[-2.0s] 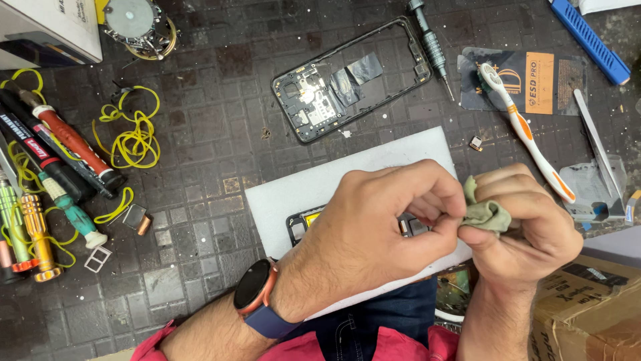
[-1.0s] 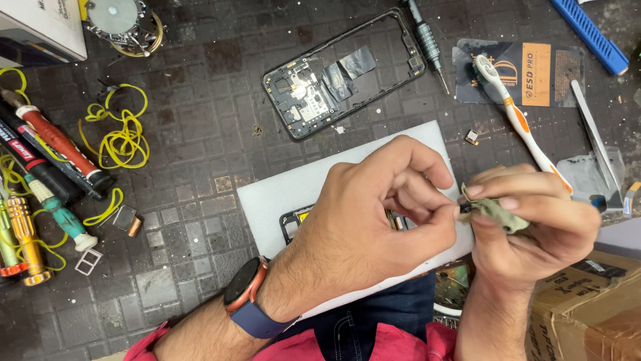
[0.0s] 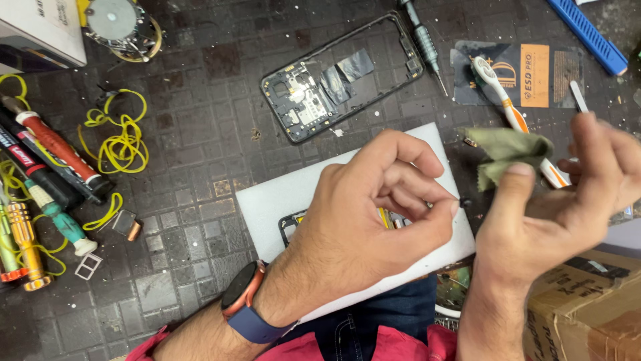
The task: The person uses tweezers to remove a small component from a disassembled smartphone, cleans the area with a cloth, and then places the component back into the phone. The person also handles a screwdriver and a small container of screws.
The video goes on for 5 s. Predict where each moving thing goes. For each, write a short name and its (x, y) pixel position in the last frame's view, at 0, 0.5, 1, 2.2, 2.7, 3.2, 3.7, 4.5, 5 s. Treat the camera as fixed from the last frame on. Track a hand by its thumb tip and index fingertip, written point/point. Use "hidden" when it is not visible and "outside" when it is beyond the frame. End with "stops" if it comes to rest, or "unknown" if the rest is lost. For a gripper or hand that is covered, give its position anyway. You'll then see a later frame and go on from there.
green cleaning cloth: (506, 150) (509, 126) stops
small black camera module: (464, 203) (466, 206) (478, 210) (463, 207) (458, 203) (458, 205) hidden hidden hidden
left hand: (449, 212)/(432, 172) (446, 212)/(431, 175) (458, 226)/(458, 184) (453, 222)/(446, 207) (446, 211)/(439, 206) (448, 203)/(438, 205) (441, 190)/(431, 181) stops
right hand: (503, 174)/(549, 162) (444, 211)/(474, 191) (469, 215)/(486, 190) (447, 205)/(482, 198) (443, 201)/(473, 191) (445, 203)/(469, 190) (435, 214)/(445, 193) (453, 209)/(452, 194) (454, 201)/(449, 191)

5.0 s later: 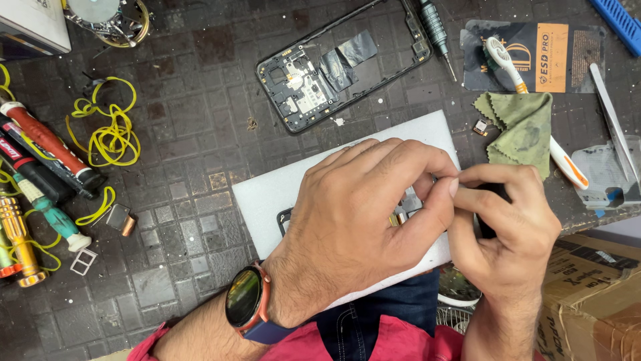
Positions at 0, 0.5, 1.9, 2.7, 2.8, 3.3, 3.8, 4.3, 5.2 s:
left hand: (448, 187)/(441, 176) (445, 189)/(438, 179) (310, 104)/(297, 54) (306, 100)/(299, 87) (307, 101)/(299, 88) (306, 91)/(301, 82) (393, 184)/(389, 181) (398, 194)/(397, 192) (347, 114)/(359, 104)
right hand: (460, 197)/(455, 187) (468, 210)/(454, 200) (516, 209)/(500, 212) (519, 213)/(501, 214) (520, 214)/(501, 214) (517, 214)/(503, 213) (522, 208)/(506, 210) (520, 206)/(504, 208) (449, 232)/(428, 208)

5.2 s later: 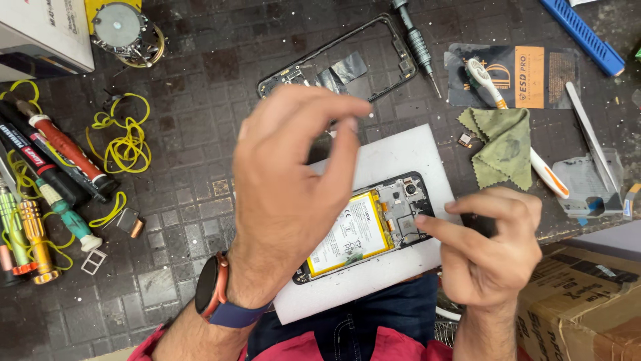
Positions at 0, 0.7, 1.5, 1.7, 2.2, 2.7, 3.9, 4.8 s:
black phone midframe: (338, 74) (338, 74) (338, 74) (338, 74) (338, 74) (338, 74) (338, 74) (322, 81)
left hand: (347, 125)/(357, 117) (183, 92)/(197, 101) (70, 137)/(75, 142) (138, 162)/(170, 171) (288, 322)/(295, 320) (306, 320)/(307, 311) (308, 313)/(310, 313) (317, 314)/(314, 313)
right hand: (444, 238)/(423, 214) (435, 238)/(406, 207) (440, 239)/(411, 212) (441, 237)/(416, 214) (449, 238)/(428, 214) (443, 231)/(441, 204) (420, 149)/(424, 112) (373, 89)/(381, 82)

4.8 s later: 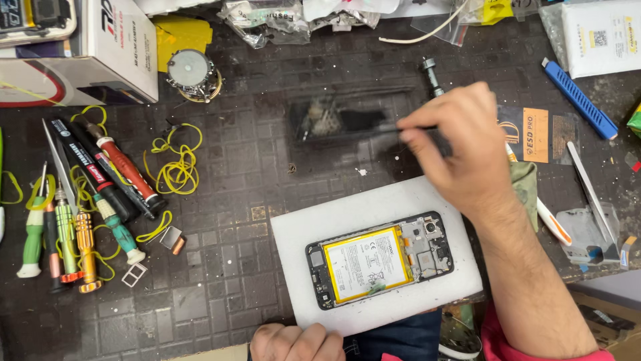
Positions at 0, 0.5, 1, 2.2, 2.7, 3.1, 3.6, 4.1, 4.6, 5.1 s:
black phone midframe: (356, 118) (349, 130) stops
gray precision screwdriver: (437, 90) (437, 90) (437, 90) (437, 90) (437, 90) (437, 90) (437, 90) (442, 97) (447, 96) (575, 45)
round metal screw holder: (193, 75) (193, 75) (201, 72) (163, 25) (200, 49) (182, 23) (188, 26) (201, 35) (216, 61) (225, 68)
left hand: (335, 336)/(333, 334) (299, 358)/(282, 351) (242, 94)/(182, 37) (153, 68)/outside (185, 88)/outside (186, 62)/outside (190, 62)/outside (196, 75)/(173, 16) (189, 95)/(201, 38) (206, 96)/(213, 47)
right hand: (404, 129)/(412, 125) (428, 116)/(435, 107) (443, 105)/(446, 105) (447, 101)/(450, 100) (457, 93)/(459, 97) (465, 98)/(466, 99) (493, 86)/(493, 89) (450, 120)/(467, 99) (461, 111)/(476, 110) (596, 55)/(548, 76)

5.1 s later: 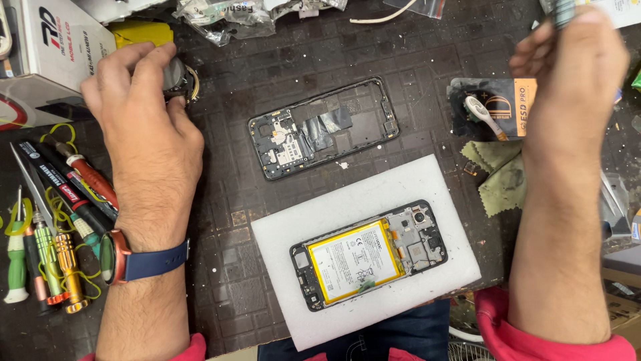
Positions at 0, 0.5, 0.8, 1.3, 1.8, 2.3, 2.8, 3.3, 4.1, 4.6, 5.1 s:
black phone midframe: (324, 128) (324, 128) (324, 128) (320, 124) (319, 52) (94, 39) (94, 61) (94, 82) (304, 87) (313, 95) (335, 118)
gray precision screwdriver: (563, 14) (513, 33) (501, 42) (486, 47) (486, 48) (484, 50) (486, 40) stops
white and orange toothbrush: (497, 128) (497, 128) (497, 128) (497, 128) (497, 128) (497, 128) (497, 128) (497, 128) (497, 128) (582, 134) (571, 150)
left hand: (173, 106)/(171, 54) (185, 108)/(176, 54) (293, 176)/(266, 78) (285, 180)/(271, 89) (266, 136)/(210, 51) (44, 101)/(101, 93) (3, 109)/(43, 125) (113, 102)/(98, 133) (269, 119)/(244, 113) (276, 128)/(253, 102) (289, 155)/(284, 138)
right hand: (587, 23)/(537, 51) (530, 55)/(521, 68) (525, 64)/(518, 74) (500, 66)/(507, 75) (501, 71)/(508, 79) (503, 73)/(511, 81) (537, 75)/(535, 74) (533, 169)/(596, 154) (613, 194)/(637, 172) (574, 197)/(579, 198) (576, 207)/(586, 202)

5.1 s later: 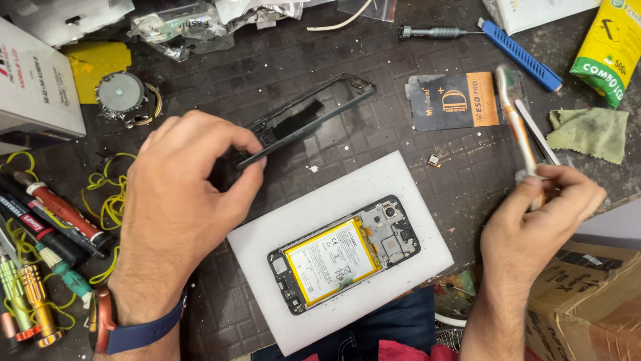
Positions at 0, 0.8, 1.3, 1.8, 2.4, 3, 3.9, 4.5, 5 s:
black phone midframe: (295, 122) (295, 131) (263, 59) (273, 54) (312, 128) (313, 129) (310, 127) (311, 133) (311, 133)
white and orange toothbrush: (519, 132) (503, 131) (499, 128) (504, 130) (494, 130) stops
small silver and copper component: (434, 159) (434, 159) (434, 159) (434, 159) (434, 159) (443, 168) (450, 175) (456, 180) (416, 235)
left hand: (254, 163)/(247, 147) (255, 201)/(255, 187) (190, 124)/(168, 125) (189, 127)/(162, 127) (269, 168)/(255, 151) (280, 179)/(267, 157) (289, 186)/(279, 167) (281, 182)/(274, 165) (338, 222)/(320, 201)
right hand: (535, 185)/(542, 180) (506, 177)/(513, 175) (505, 182)/(513, 180) (511, 189)/(527, 177) (438, 181)/(446, 157) (446, 177)/(458, 173) (453, 181)/(457, 166) (456, 179)/(467, 174) (424, 236)/(429, 220)

